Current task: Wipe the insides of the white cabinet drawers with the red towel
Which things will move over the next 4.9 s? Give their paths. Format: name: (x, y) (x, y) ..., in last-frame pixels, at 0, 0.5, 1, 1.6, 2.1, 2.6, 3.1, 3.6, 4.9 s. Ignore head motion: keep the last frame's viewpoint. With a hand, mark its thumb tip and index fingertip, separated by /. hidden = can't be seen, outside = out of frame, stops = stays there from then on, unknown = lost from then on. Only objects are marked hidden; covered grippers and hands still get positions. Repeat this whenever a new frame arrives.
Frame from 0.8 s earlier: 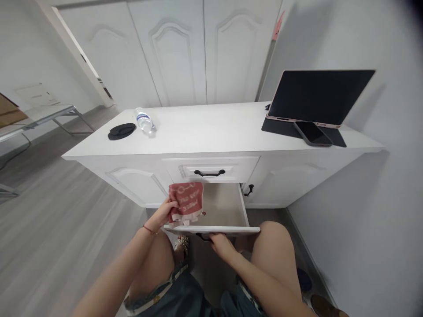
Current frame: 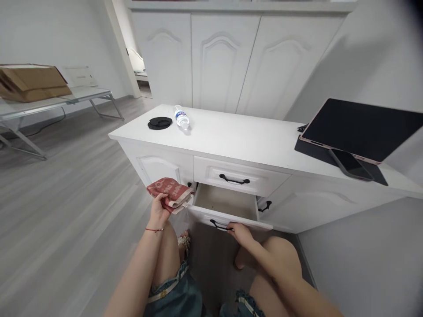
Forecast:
red towel: (170, 194) (174, 195) (186, 192) (195, 194) (196, 192) (195, 193) (198, 192) (198, 193) (193, 194)
white drawer with black handle: (225, 219) (225, 203) (224, 197) stops
left hand: (169, 195)/(168, 187) (174, 195)/(173, 187) (183, 188)/(184, 182) (192, 193)/(191, 187) (191, 198)/(188, 194) (189, 197)/(184, 195) (190, 197)/(185, 194) stops
right hand: (230, 231)/(226, 229) (229, 212)/(227, 210) (228, 203)/(227, 202) (228, 204)/(226, 200) (232, 225)/(228, 220) (223, 231)/(219, 225) (223, 218)/(223, 211) (221, 220)/(220, 212) (220, 202)/(218, 203)

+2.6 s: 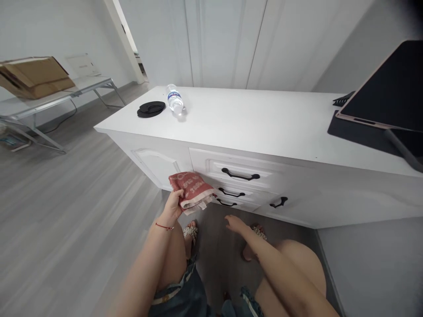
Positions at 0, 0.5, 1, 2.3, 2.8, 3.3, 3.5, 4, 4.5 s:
red towel: (192, 191) (195, 189) (196, 190) (191, 191) (191, 194) (170, 197) (159, 213) (108, 259) (106, 261)
white drawer with black handle: (241, 173) (241, 173) (241, 173) (241, 173) (241, 173) (242, 187) (241, 199) (239, 206) (237, 202)
left hand: (185, 196)/(179, 194) (185, 196)/(180, 193) (187, 194)/(182, 191) (188, 194)/(184, 192) (187, 196)/(184, 191) (165, 197)/(164, 188) (152, 213)/(154, 203) (82, 267)/(85, 237) (81, 259)/(86, 234)
right hand: (228, 226)/(224, 219) (230, 211)/(229, 203) (227, 213)/(226, 204) (223, 200)/(220, 201) (237, 180)/(238, 178) (235, 202)/(236, 198) (235, 217)/(234, 214) (234, 222)/(233, 220) (234, 220)/(233, 215)

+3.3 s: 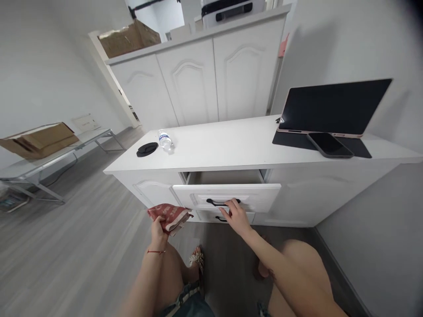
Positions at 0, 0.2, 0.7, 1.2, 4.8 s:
red towel: (170, 217) (162, 233) (124, 270) (126, 263) (242, 182)
white drawer with black handle: (225, 195) (225, 204) (224, 210) (222, 208) (224, 230)
left hand: (165, 218)/(164, 211) (156, 233)/(156, 225) (105, 278)/(107, 253) (108, 264)/(113, 242) (255, 195)/(251, 186)
right hand: (222, 208)/(223, 206) (223, 220)/(223, 219) (222, 224)/(223, 224) (222, 223)/(222, 220) (231, 256)/(225, 249)

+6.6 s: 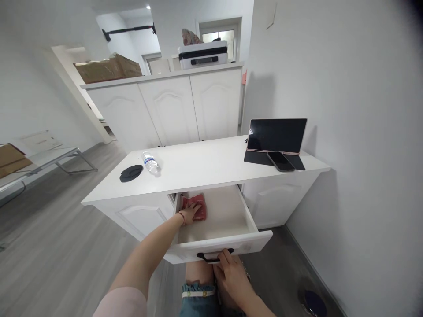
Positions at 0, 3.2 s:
left hand: (195, 224)/(202, 206) (198, 209)/(204, 204)

